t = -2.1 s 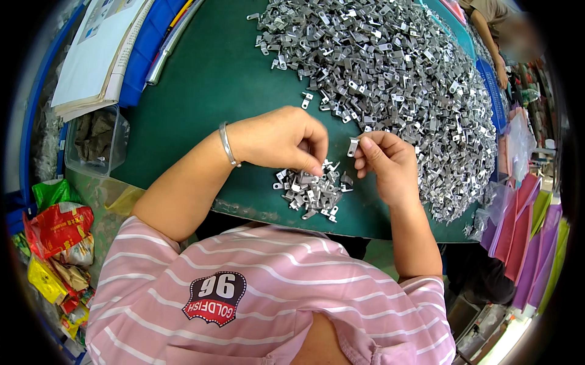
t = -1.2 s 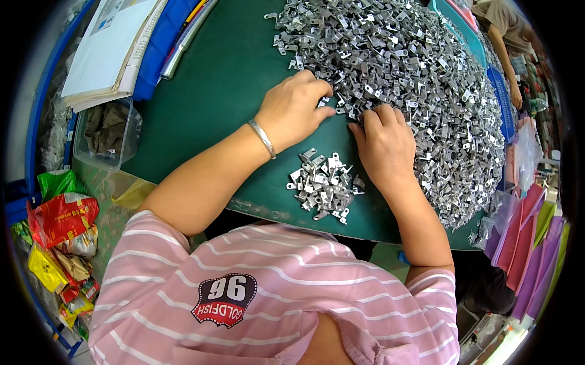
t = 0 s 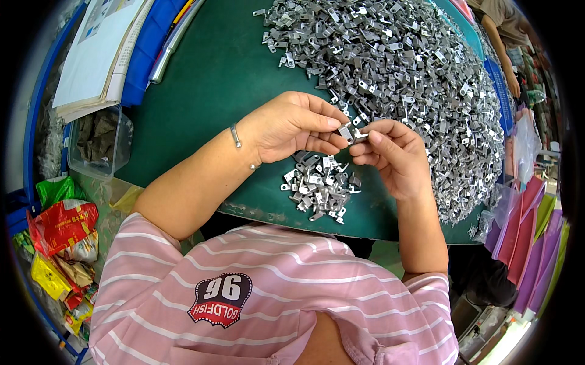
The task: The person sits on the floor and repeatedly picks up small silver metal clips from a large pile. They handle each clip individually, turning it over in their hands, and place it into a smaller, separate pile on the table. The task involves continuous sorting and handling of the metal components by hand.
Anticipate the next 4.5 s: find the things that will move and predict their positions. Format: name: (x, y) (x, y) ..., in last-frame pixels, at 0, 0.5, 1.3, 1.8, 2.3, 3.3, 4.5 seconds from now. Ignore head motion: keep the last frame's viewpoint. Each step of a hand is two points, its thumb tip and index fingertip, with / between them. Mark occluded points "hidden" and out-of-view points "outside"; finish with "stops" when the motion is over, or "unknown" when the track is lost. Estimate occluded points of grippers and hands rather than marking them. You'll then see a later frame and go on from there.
silver metal clip: (346, 133) (328, 180) hidden hidden hidden hidden hidden
silver metal clip: hidden hidden hidden (341, 133) (328, 161) hidden hidden
silver metal clip: hidden hidden hidden (358, 134) (335, 174) hidden hidden
silver metal clip: hidden hidden hidden hidden hidden (345, 144) (314, 154)
left hand: (335, 119)/(345, 120) (315, 176)/(322, 175) (338, 117)/(340, 113) (333, 124)/(337, 122) (311, 164)/(318, 163) (342, 130)/(343, 132) (313, 147)/(316, 146)
right hand: (373, 132)/(364, 128) (358, 158)/(356, 153) (360, 136)/(361, 134) (367, 136)/(360, 128) (346, 178)/(345, 173) (374, 151)/(374, 143) (376, 137)/(374, 124)

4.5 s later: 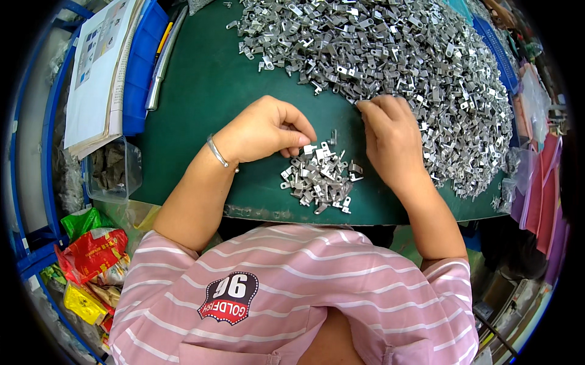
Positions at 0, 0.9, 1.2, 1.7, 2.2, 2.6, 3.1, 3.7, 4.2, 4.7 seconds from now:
silver metal clip: hidden hidden hidden hidden hidden hidden (361, 116) (347, 138) hidden hidden
silver metal clip: hidden hidden hidden hidden hidden hidden hidden hidden (372, 134) (355, 132)
left hand: (307, 141)/(311, 140) (339, 140)/(350, 117) (337, 143)/(345, 125) (334, 147)/(342, 131) (326, 157)/(329, 147) (328, 146)/(330, 141) (328, 140)/(335, 130) (337, 145)/(340, 129) (309, 132)/(326, 137) (330, 143)/(337, 127)
right hand: (370, 120)/(364, 107) (359, 133)/(359, 118) (357, 138)/(359, 121) (358, 143)/(361, 129) (372, 118)/(372, 114) (375, 122)/(371, 115) (371, 122)/(369, 118) (353, 146)/(365, 133) (382, 137)/(380, 128) (358, 142)/(363, 126)

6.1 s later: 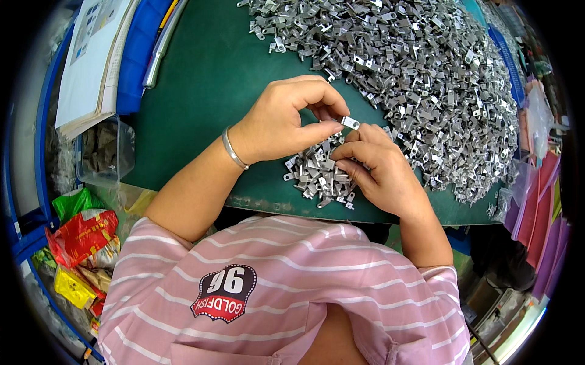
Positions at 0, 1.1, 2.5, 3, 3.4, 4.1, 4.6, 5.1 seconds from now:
silver metal clip: hidden hidden hidden hidden (380, 174) (391, 165) (390, 168) (360, 174)
silver metal clip: hidden hidden hidden hidden hidden (374, 120) (375, 153) hidden
left hand: (334, 126)/(340, 114) (332, 129)/(340, 123) (346, 107)/(355, 107) (356, 145)/(358, 141) (383, 129)/(371, 119) (369, 126)/(365, 117) (369, 154)/(371, 136) (321, 168)/(328, 162)
right hand: (342, 167)/(340, 157) (388, 141)/(390, 133) (403, 169)/(408, 165) (392, 155)/(399, 153) (380, 184)/(386, 184) (396, 172)/(400, 166) (396, 176)/(399, 165) (362, 183)/(367, 165)

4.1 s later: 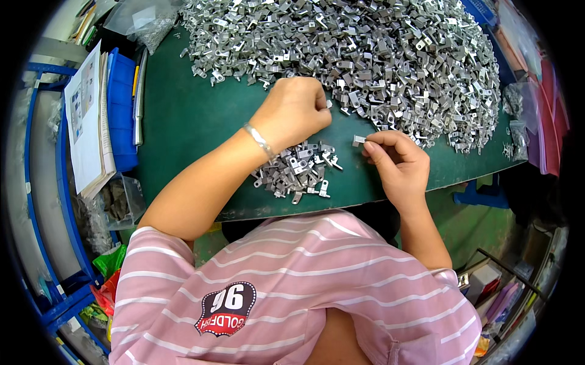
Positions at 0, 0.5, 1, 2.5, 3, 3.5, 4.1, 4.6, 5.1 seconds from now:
silver metal clip: (359, 141) (356, 144) (324, 160) hidden hidden hidden hidden hidden hidden
silver metal clip: (328, 104) (327, 135) hidden hidden hidden hidden hidden hidden hidden
handful of silver metal clips: (297, 171) (297, 171) (297, 171) (297, 171) (297, 171) (297, 171) (271, 168) (303, 187) (302, 208)
left hand: (325, 111)/(319, 105) (317, 138)/(320, 121) (279, 167)/(285, 160) (297, 183)/(327, 194) (291, 179)/(318, 180) (298, 161)/(320, 155) (305, 175)/(333, 180) (295, 181)/(324, 182) (300, 186)/(318, 193)
right hand: (367, 145)/(370, 138) (366, 149)/(365, 138) (330, 168)/(327, 149) (308, 241)/(301, 238) (353, 218)/(348, 211) (350, 201)/(343, 193) (262, 185)/(257, 156) (290, 196)/(292, 172) (301, 241)/(294, 239)

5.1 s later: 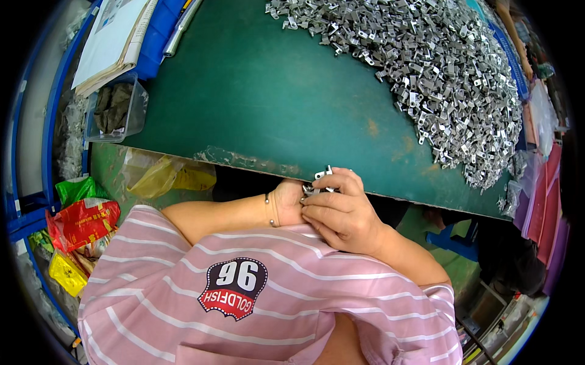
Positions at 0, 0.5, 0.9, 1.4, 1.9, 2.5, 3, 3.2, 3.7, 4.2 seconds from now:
handful of silver metal clips: (319, 184) (305, 195) (317, 195) hidden hidden hidden hidden hidden hidden hidden
bunch of silver metal clips: hidden hidden hidden hidden hidden outside (302, 25) (309, 44) (361, 90) (360, 107)
left hand: (320, 163)/(339, 174) (318, 161)/(335, 176) (315, 158)/(344, 177) (340, 195)/(344, 185) (319, 157)/(333, 160) outside outside (300, 20)/(301, 9) (355, 128)/(373, 75) (352, 145)/(367, 128)
right hand: (311, 217)/(308, 211) (316, 212)/(311, 200) (384, 171)/(384, 163) (385, 169)/(385, 162) (345, 33)/(345, 7) outside outside (303, 25)/(307, 18) (365, 152)/(372, 119) (386, 169)/(393, 164)

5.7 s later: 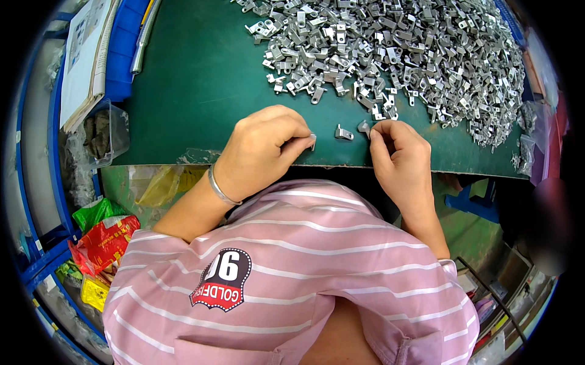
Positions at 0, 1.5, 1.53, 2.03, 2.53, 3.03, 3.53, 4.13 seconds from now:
silver metal clip: hidden (360, 123) (359, 127) (355, 137) stops
silver metal clip: hidden hidden hidden (336, 109) (341, 114) (336, 124) hidden hidden
silver metal clip: hidden hidden hidden (380, 113) (384, 132) (370, 132) stops
left hand: (307, 140)/(306, 134) (329, 91)/(339, 79) (329, 91)/(339, 80) (316, 111)/(322, 108) (329, 114)/(337, 108) (325, 120)/(334, 115) (350, 92)/(360, 81) (344, 103)/(354, 90)
right hand: (375, 134)/(376, 130) (370, 136)/(375, 127) (369, 139)/(374, 130) (385, 125)/(385, 114) (395, 136)/(384, 128) (394, 125)/(398, 113) (390, 119)/(394, 107) (384, 125)/(393, 122)

